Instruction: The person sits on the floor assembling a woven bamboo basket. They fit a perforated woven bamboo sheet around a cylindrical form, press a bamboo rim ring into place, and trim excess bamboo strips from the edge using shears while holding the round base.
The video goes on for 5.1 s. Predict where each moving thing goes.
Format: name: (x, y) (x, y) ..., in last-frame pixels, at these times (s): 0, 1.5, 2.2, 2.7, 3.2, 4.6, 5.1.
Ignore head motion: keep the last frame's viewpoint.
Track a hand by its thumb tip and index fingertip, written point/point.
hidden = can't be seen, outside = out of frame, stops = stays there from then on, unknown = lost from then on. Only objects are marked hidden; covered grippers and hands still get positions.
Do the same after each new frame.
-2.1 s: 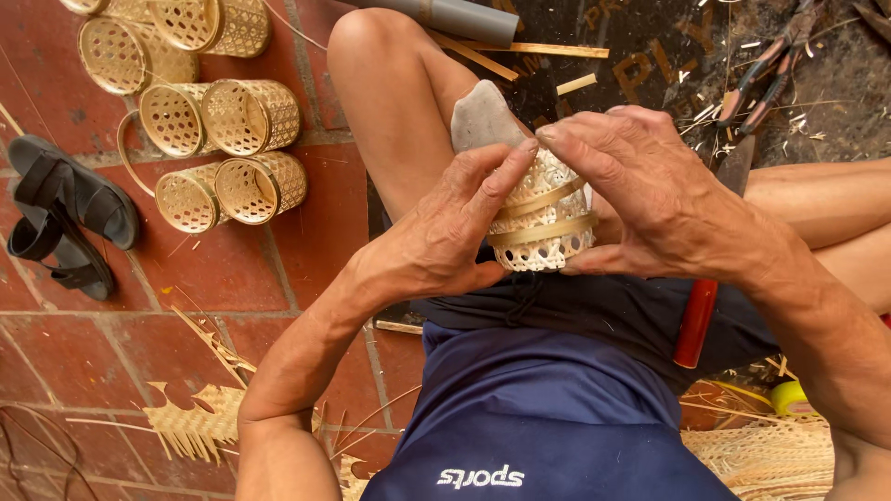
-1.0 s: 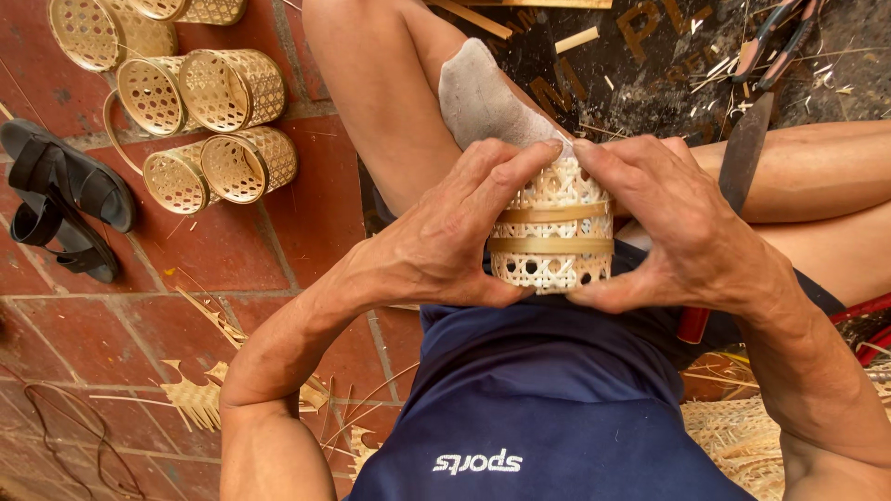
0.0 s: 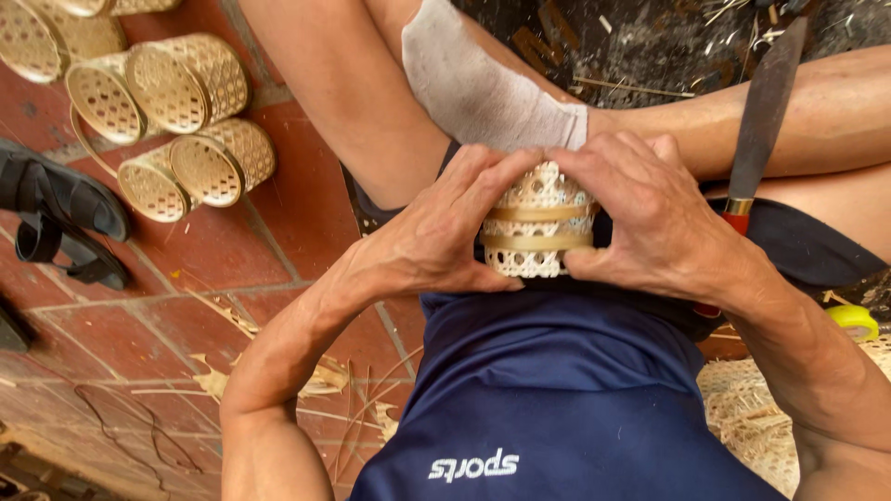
woven bamboo cylinder sleeve: (537, 223) (556, 273) (586, 84) outside outside outside outside
left hand: (510, 284)/(540, 151) (510, 258)/(515, 262) (566, 168)/(577, 151) outside outside outside outside
right hand: (572, 249)/(549, 152) (550, 232)/(542, 230) (640, 147)/(682, 29) outside outside outside outside

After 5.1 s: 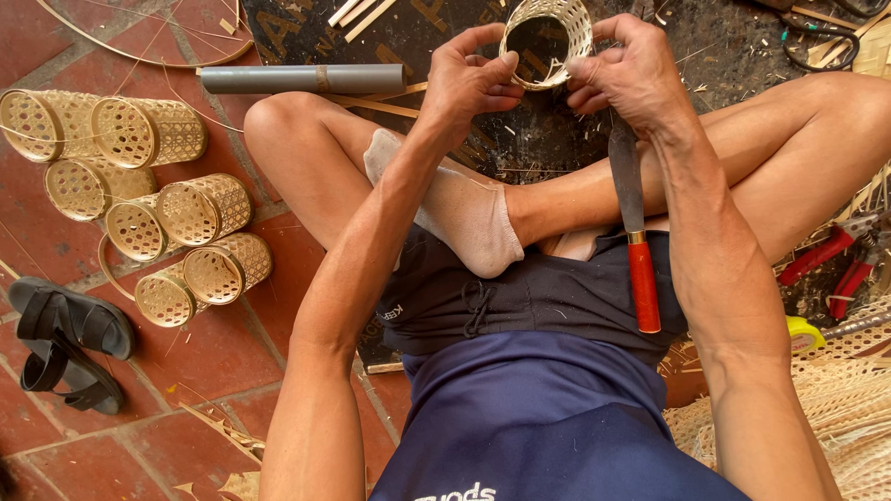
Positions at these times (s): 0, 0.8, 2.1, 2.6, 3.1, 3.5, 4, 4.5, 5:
woven bamboo cylinder sleeve: (546, 42) (551, 45) (546, 53) (550, 30) (552, 59) stops
red-handled knife: (635, 225) (635, 225) (635, 225) (635, 225) (635, 225) (635, 225) (635, 225) (628, 191) (655, 211)
left hand: (512, 55)/(508, 29) (521, 54)/(513, 18) (541, 86)/(536, 91) (538, 75)/(545, 79) (514, 68)/(514, 36) outside outside (373, 6)/(376, 7) outside
right hand: (575, 58)/(582, 39) (567, 59)/(579, 36) (594, 48)/(589, 40) (570, 73)/(577, 65) (637, 66)/(641, 38) (697, 58)/(695, 49) (690, 62)/(690, 51) (616, 212)/(648, 167) (647, 193)/(651, 187)

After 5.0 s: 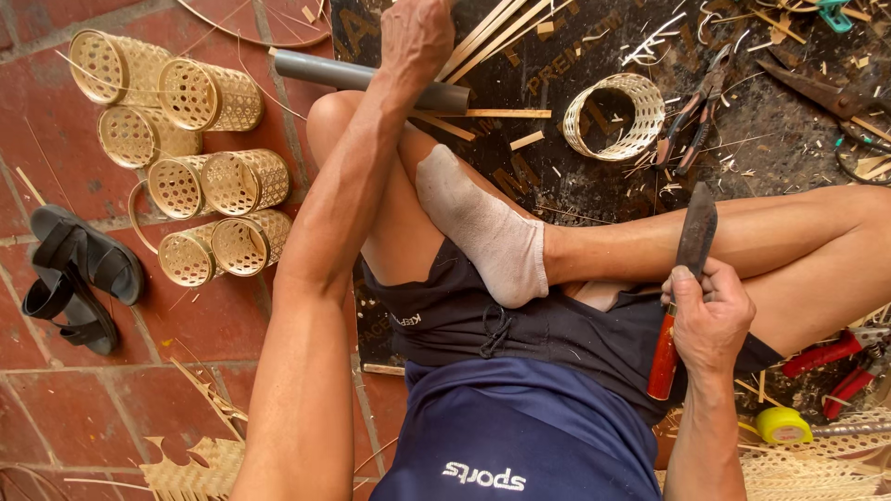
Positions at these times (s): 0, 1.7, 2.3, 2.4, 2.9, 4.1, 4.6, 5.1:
red-handled knife: (682, 289) (726, 308) (578, 353) (580, 355) (586, 377) (622, 404) (658, 442) (626, 327)
thin bamboo rim strip: (452, 14) (634, 89) (461, 231) (467, 232) (487, 242) (548, 336) (629, 397) (619, 330)
left hand: (438, 2)/(441, 16) (623, 159)/(662, 128) (524, 289)/(534, 271) (529, 293)/(537, 274) (542, 302)/(549, 292) (588, 343)/(599, 332) (593, 345)/(607, 327) (620, 333)/(632, 313)
right hand: (676, 269)/(681, 263) (765, 307)/(734, 273) (607, 386)/(568, 312) (603, 392)/(569, 318) (607, 413)/(574, 345) (644, 443)/(610, 355) (656, 463)/(615, 385) (615, 329)/(622, 271)

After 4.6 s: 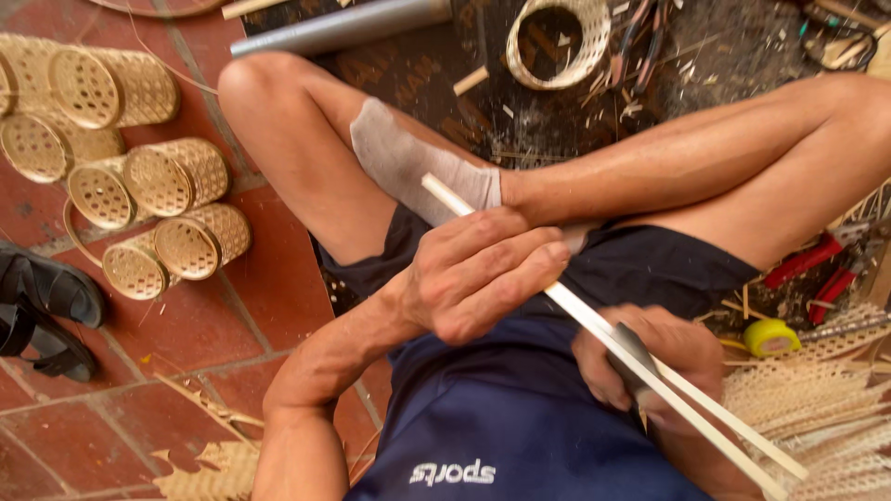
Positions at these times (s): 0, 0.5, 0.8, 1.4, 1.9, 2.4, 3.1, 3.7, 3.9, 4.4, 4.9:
red-handled knife: (631, 362) (592, 253) (584, 237) (680, 222) (660, 283) stops
thin bamboo rim strip: (592, 320) (568, 249) (342, 369) (410, 100) outside (748, 50) (676, 168) (584, 163) (554, 194) (576, 271) (534, 185)
gray plastic pipe: (344, 28) (344, 28) (344, 28) (344, 28) (344, 28) outside (544, 76) (594, 315) (547, 138) (596, 288) (542, 156)
left hand: (551, 274)/(558, 249) (572, 253)/(576, 225) (164, 375)/(67, 349) unknown
right hand: (630, 383)/(581, 311) (581, 257)/(582, 195) (568, 173)/(572, 117) (657, 235)/(708, 188) (478, 59)/(492, 22) (794, 32)/(788, 46) (693, 159)/(698, 170) (591, 100)/(589, 103) (554, 211)/(561, 199) (617, 190)/(605, 207) (560, 225)/(571, 212)

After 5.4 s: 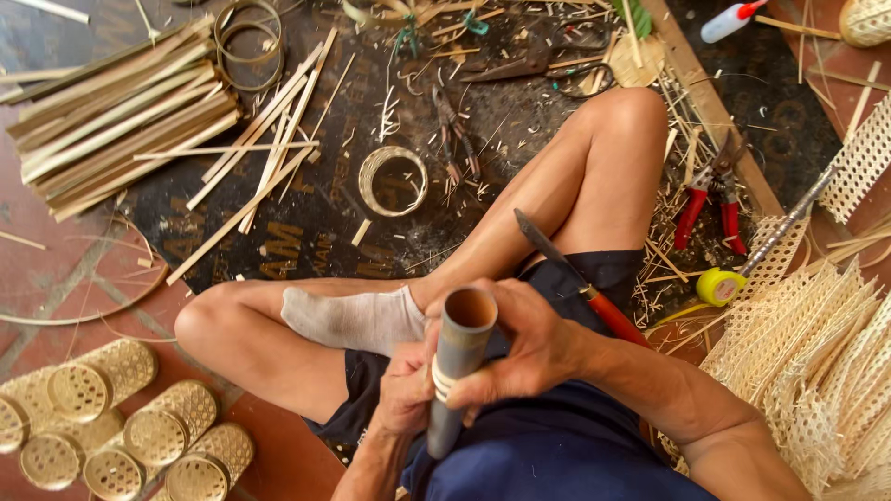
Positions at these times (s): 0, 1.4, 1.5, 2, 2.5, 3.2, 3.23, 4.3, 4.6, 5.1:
woven bamboo cylinder sleeve: (393, 181) (393, 181) (393, 181) (393, 181) (393, 181) (394, 172) (395, 173) (393, 176) (394, 175) (410, 191)
thin bamboo rim strip: (445, 380) (416, 197) (431, 231) (430, 232) (386, 157) (388, 153) (388, 153) (388, 161) (401, 168) (417, 170)
gray plastic pipe: (457, 369) (234, 267) stops
left hand: (428, 371)/(465, 377) (366, 254)/(377, 231) (382, 261)/(386, 242) (433, 287)/(431, 269) (411, 226)/(413, 203) (409, 211)/(415, 194) (408, 212)/(414, 195) (409, 228)/(403, 217) (406, 233)/(399, 220) (409, 238)/(406, 227)
right hand: (456, 397)/(443, 324) (462, 213)/(454, 215) (458, 235)/(450, 240) (467, 278)/(464, 262) (448, 206)/(435, 193) (444, 200)/(436, 191) (444, 200)/(436, 193) (449, 198)/(428, 193) (460, 214)/(440, 207) (460, 235)/(447, 222)

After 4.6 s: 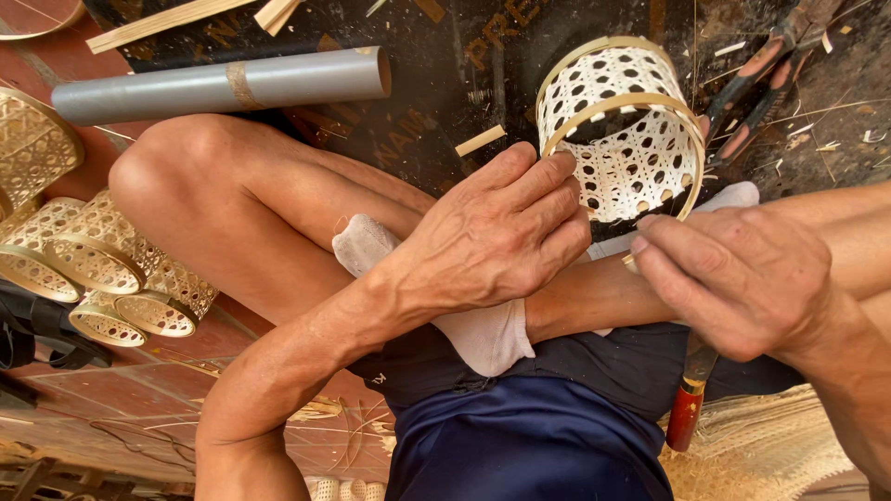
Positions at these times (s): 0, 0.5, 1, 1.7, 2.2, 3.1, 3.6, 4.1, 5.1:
woven bamboo cylinder sleeve: (615, 128) (610, 155) (627, 172) (627, 172) (638, 175) (646, 201) (638, 187) (644, 175) (641, 185)
thin bamboo rim strip: (629, 100) (657, 134) (748, 148) (675, 161) (666, 117) (682, 158) (677, 141) (676, 134) (662, 146)
left hand: (563, 244)/(565, 213) (553, 233)/(558, 208) (520, 194)/(593, 194) (553, 265)/(587, 225) (559, 224)/(555, 208) (561, 224)/(587, 209) (564, 227)/(590, 215) (566, 230)/(588, 215) (563, 251)/(590, 228)
right hand: (660, 259)/(644, 239) (638, 298)/(644, 290) (730, 298)/(734, 288) (705, 310)/(688, 290) (649, 255)/(648, 249) (600, 274)/(622, 286) (587, 260)/(608, 265) (621, 219)/(625, 225) (628, 244)/(634, 245)

